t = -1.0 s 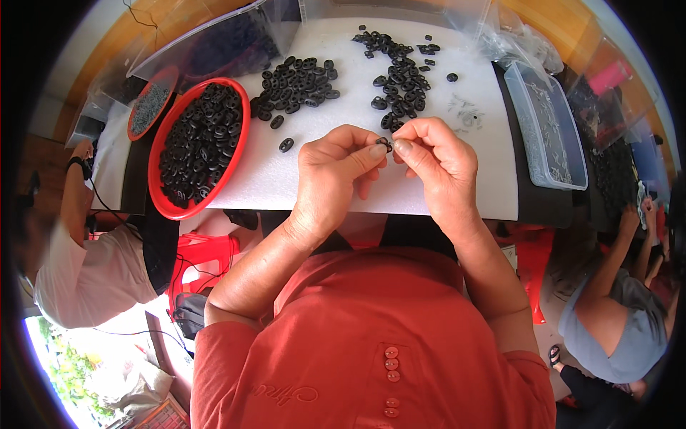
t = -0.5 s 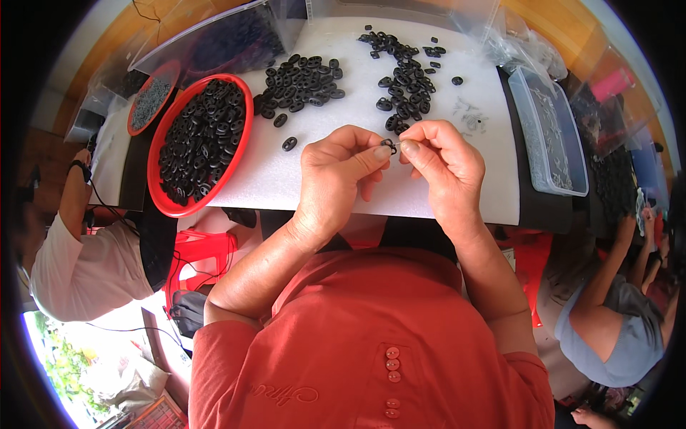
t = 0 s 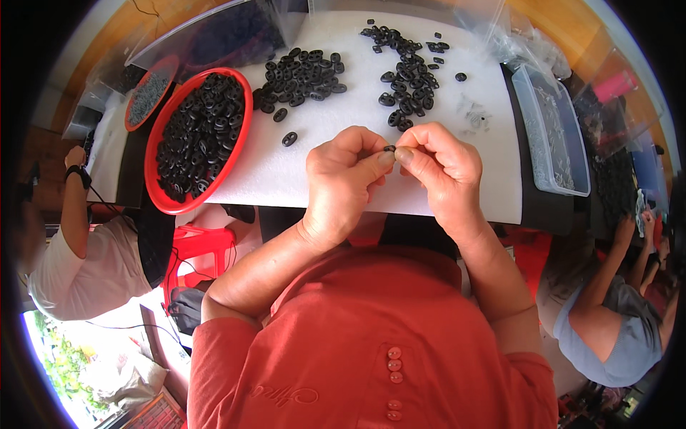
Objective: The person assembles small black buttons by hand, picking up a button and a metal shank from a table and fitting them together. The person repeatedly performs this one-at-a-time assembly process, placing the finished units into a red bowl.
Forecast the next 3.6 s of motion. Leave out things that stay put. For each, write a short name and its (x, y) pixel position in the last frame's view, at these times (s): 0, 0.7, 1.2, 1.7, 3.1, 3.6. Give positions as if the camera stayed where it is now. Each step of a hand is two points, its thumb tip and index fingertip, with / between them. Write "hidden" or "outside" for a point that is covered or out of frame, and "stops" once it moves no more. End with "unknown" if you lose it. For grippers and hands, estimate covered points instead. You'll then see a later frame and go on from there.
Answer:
black button piece with open holes: (390, 150) (385, 153) (380, 150) (376, 145) (378, 143) (385, 155)
small metal shank: hidden (395, 151) (390, 147) (384, 140) hidden hidden
black oval button shell: (405, 124) (404, 126) (401, 136) hidden (386, 137) (389, 147)
left hand: (390, 155)/(388, 156) (379, 153)/(381, 157) (373, 150)/(374, 151) (367, 142)/(370, 148) (372, 146)/(374, 148) (386, 163)/(381, 132)
right hand: (400, 150)/(407, 152) (417, 122)/(420, 119) (420, 135)/(412, 127) (403, 145)/(418, 139) (398, 138)/(396, 127) (402, 140)/(400, 136)

